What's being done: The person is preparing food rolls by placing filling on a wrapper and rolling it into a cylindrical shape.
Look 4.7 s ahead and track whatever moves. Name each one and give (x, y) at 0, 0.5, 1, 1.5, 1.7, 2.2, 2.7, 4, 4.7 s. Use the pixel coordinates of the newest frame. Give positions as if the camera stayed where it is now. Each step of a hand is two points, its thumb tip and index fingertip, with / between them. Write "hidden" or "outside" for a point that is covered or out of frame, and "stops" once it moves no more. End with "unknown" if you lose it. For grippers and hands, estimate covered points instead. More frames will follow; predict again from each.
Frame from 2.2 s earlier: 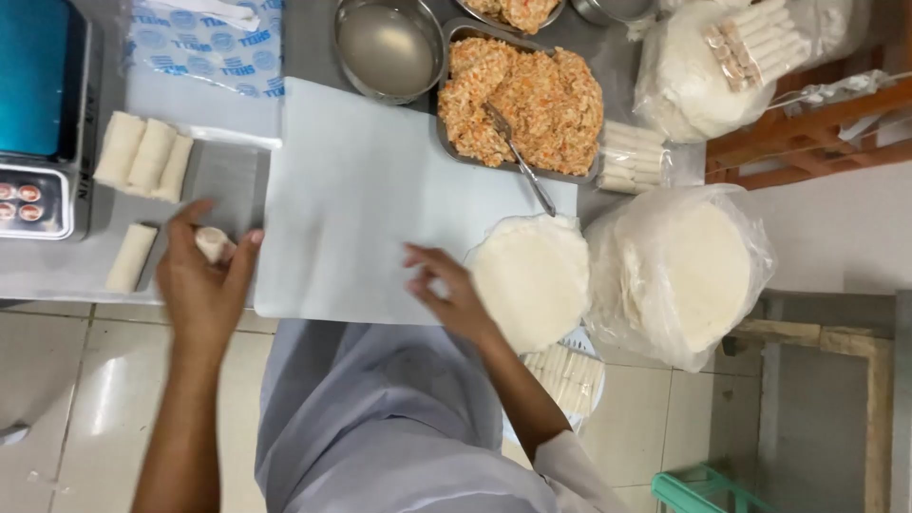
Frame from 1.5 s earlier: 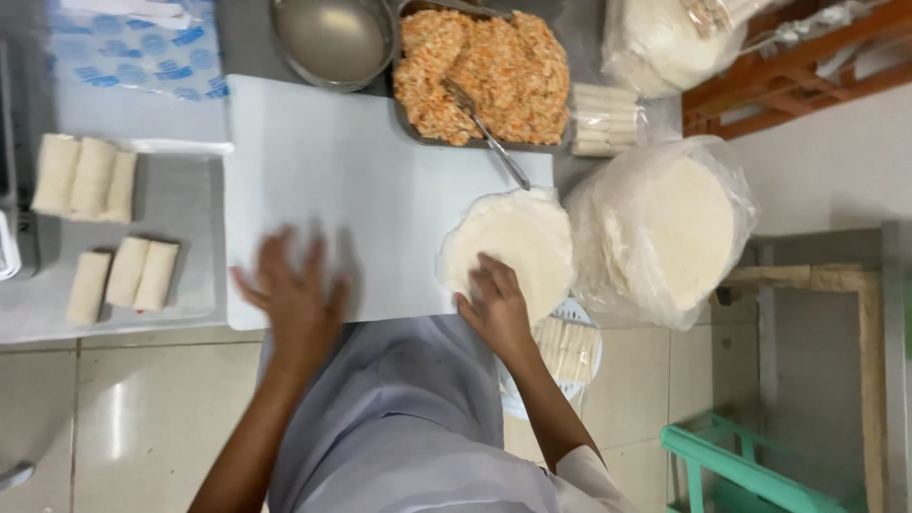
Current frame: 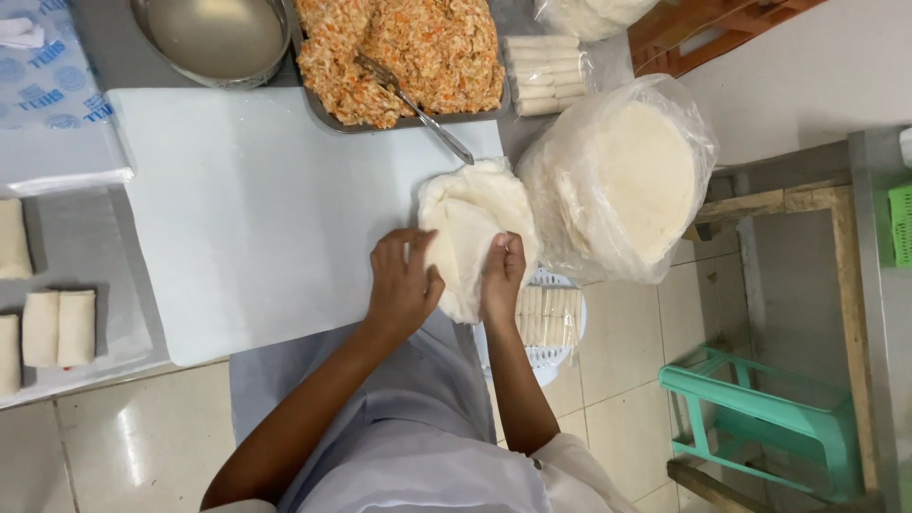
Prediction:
thin spring roll wrapper: (477, 239) (528, 252) (645, 261) (779, 284) (659, 235) (401, 246) (354, 273) (286, 263) (326, 295)
thin spring roll wrapper: hidden hidden hidden hidden hidden hidden (407, 268) (469, 242) (470, 238)
left hand: (428, 268)/(434, 233) (450, 284)/(452, 268) (474, 287)/(473, 244) (474, 282)/(472, 236) (453, 272)/(448, 238) (358, 280)/(356, 263) (309, 258)/(321, 259) (161, 251)/(182, 263) (302, 305)/(298, 272)
right hand: (507, 239)/(492, 245) (586, 242)/(581, 250) (738, 258)/(716, 216) outside (695, 211)/(708, 183) (377, 269)/(365, 270) (414, 254)/(413, 260) (549, 219)/(541, 216) (359, 305)/(352, 281)

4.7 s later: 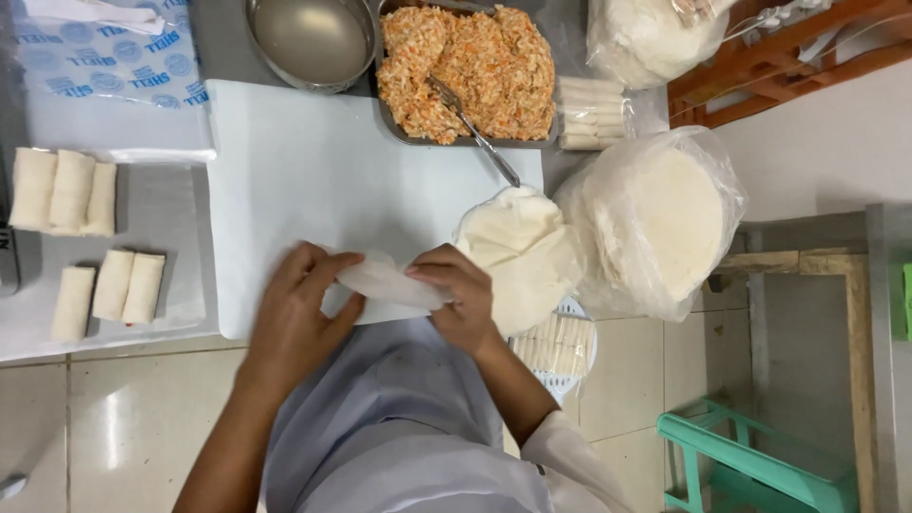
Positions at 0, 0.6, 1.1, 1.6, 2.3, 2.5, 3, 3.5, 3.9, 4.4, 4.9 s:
thin spring roll wrapper: (385, 281) (317, 247) (305, 238) (304, 240) (300, 248) (300, 243) (310, 238) stops
metal fork: (475, 133) (475, 133) (475, 133) (475, 133) (475, 133) (475, 133) (498, 109) (499, 52) (486, 91) (493, 115) (502, 117)
left hand: (355, 289)/(358, 257) (236, 218)/(236, 215) (310, 253)/(289, 220) (360, 255)/(322, 193) (332, 258)/(261, 206) (331, 257)/(261, 205) (339, 262)/(300, 203) (345, 263)/(289, 198) (342, 264)/(292, 203) (341, 265)/(287, 215) (341, 265)/(287, 215)
right hand: (413, 294)/(407, 272) (366, 173)/(359, 156) (291, 188)/(288, 121) (324, 223)/(326, 163) (267, 243)/(245, 186) (310, 219)/(301, 163) (517, 135)/(516, 129) (514, 65)/(522, 82) (492, 101)/(497, 98) (497, 125)/(505, 127) (512, 123)/(516, 130)

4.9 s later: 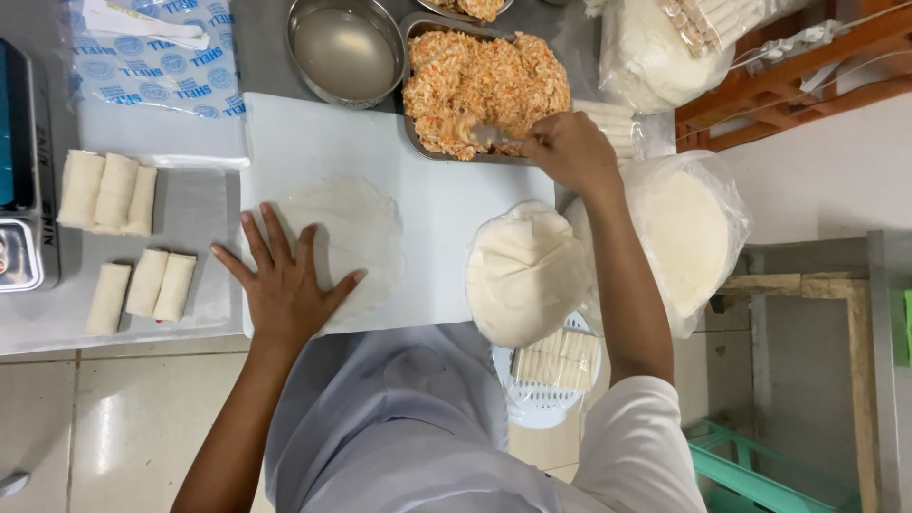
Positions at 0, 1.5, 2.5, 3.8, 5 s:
thin spring roll wrapper: (331, 251) (331, 251) (322, 242) (305, 240) (328, 231)
metal fork: (519, 141) (396, 286) (520, 155) stops
left hand: (360, 276)/(310, 227) (318, 333)/(315, 332) (333, 294)/(333, 275) (290, 296)/(294, 272) (343, 279)/(340, 262)
right hand: (527, 146)/(530, 153) (412, 288)/(428, 292) (350, 291)/(330, 262) (338, 271)/(324, 268) (327, 113)/(349, 93)

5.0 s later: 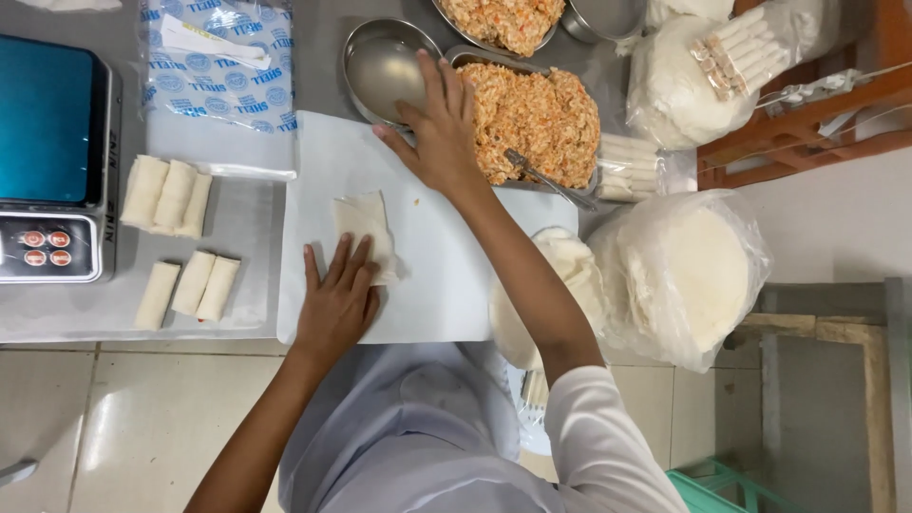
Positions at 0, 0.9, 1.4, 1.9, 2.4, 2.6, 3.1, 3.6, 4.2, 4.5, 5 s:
thin spring roll wrapper: (362, 239) (363, 249) (361, 241) (358, 230) (357, 218) (356, 211) (351, 204) (345, 197) (312, 260) (169, 277) (170, 280)
thin spring roll wrapper: (561, 282) (561, 282) (561, 282) (561, 282) (561, 282) (561, 282) (561, 282) (561, 282) (561, 282) (554, 293) (463, 287)
left hand: (374, 287)/(373, 271) (378, 284)/(371, 264) (357, 284)/(363, 259) (365, 265)/(365, 257) (345, 230)/(340, 231) (354, 244)/(354, 232) (336, 201)/(332, 208) (330, 195)/(331, 187) (306, 230)/(309, 221) (258, 264)/(171, 232) (444, 305)/(403, 237)
right hand: (375, 130)/(395, 112) (352, 255)/(327, 214) (379, 282)/(370, 265) (376, 265)/(371, 260) (377, 246)/(366, 240) (372, 238)/(360, 230) (375, 220)/(361, 212) (372, 197)/(354, 190) (374, 279)/(358, 253) (491, 290)/(514, 261) (533, 273)/(523, 270)

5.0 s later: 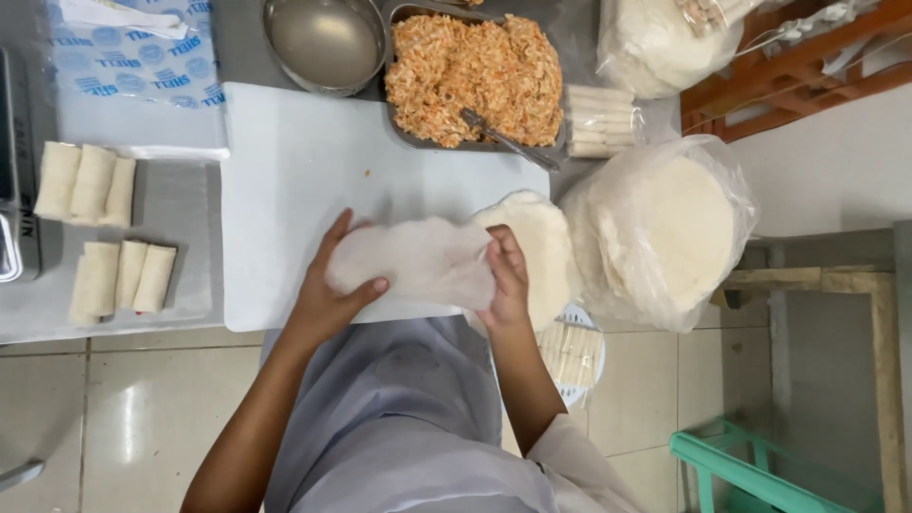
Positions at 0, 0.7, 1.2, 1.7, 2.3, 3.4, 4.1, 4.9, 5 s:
thin spring roll wrapper: (413, 262) (300, 212) (300, 239) (297, 251) (306, 241) stops
metal fork: (509, 143) (509, 143) (509, 143) (509, 143) (497, 131) (483, 121) (474, 136) (474, 141) (427, 182)
left hand: (392, 283)/(347, 214) (229, 265)/(251, 253) (284, 287)/(279, 261) (336, 266)/(264, 220) (336, 271)/(281, 217) (335, 268)/(286, 218) (337, 267)/(288, 219) (335, 274)/(287, 225) (336, 287)/(299, 255)
right hand: (495, 243)/(486, 241) (389, 215)/(384, 207) (332, 145)/(330, 106) (269, 253)/(239, 199) (497, 139)/(515, 129) (492, 124)/(513, 143) (487, 143)/(508, 152) (477, 147)/(489, 166) (445, 189)/(454, 196)

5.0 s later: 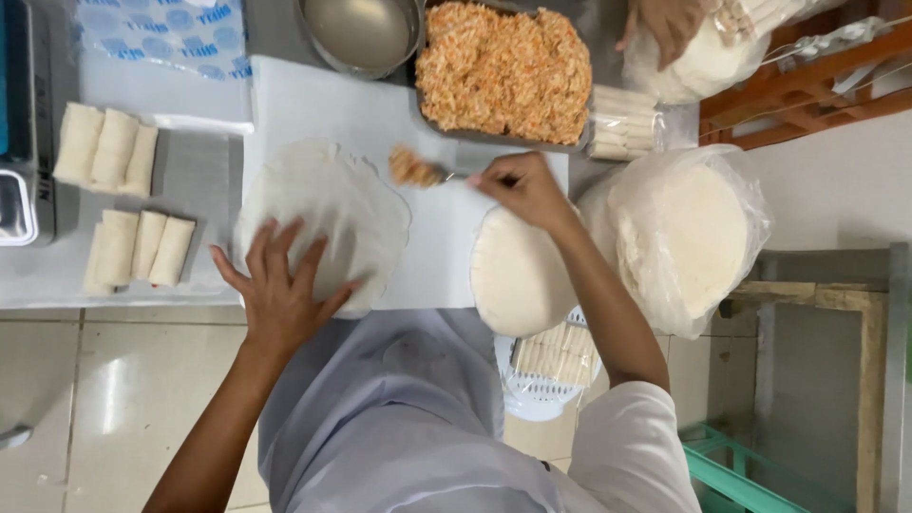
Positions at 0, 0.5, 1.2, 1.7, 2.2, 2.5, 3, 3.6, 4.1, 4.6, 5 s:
thin spring roll wrapper: (326, 225) (326, 225) (324, 226) (323, 210) (322, 209) (318, 205) (317, 218) (320, 216) (295, 220) (294, 215) (309, 202)
metal fork: (459, 177) (414, 248) (387, 231) (523, 138) stops
left hand: (355, 275)/(320, 241) (339, 312)/(341, 309) (335, 311)/(341, 314) (325, 262)/(330, 251) (341, 266)/(337, 239) (335, 263)/(331, 234) (329, 281)/(328, 246) (323, 303)/(310, 268) (306, 284)/(312, 263) (294, 279)/(297, 267) (339, 259)/(335, 241)
right hand: (471, 184)/(479, 191) (434, 246)/(461, 244) (402, 227)/(427, 233) (483, 134)/(486, 136) (406, 183)/(398, 157) (483, 154)/(493, 120) (361, 268)/(346, 257) (375, 259)/(359, 245) (340, 257)/(333, 257) (335, 257)/(313, 252) (332, 208)/(308, 178)

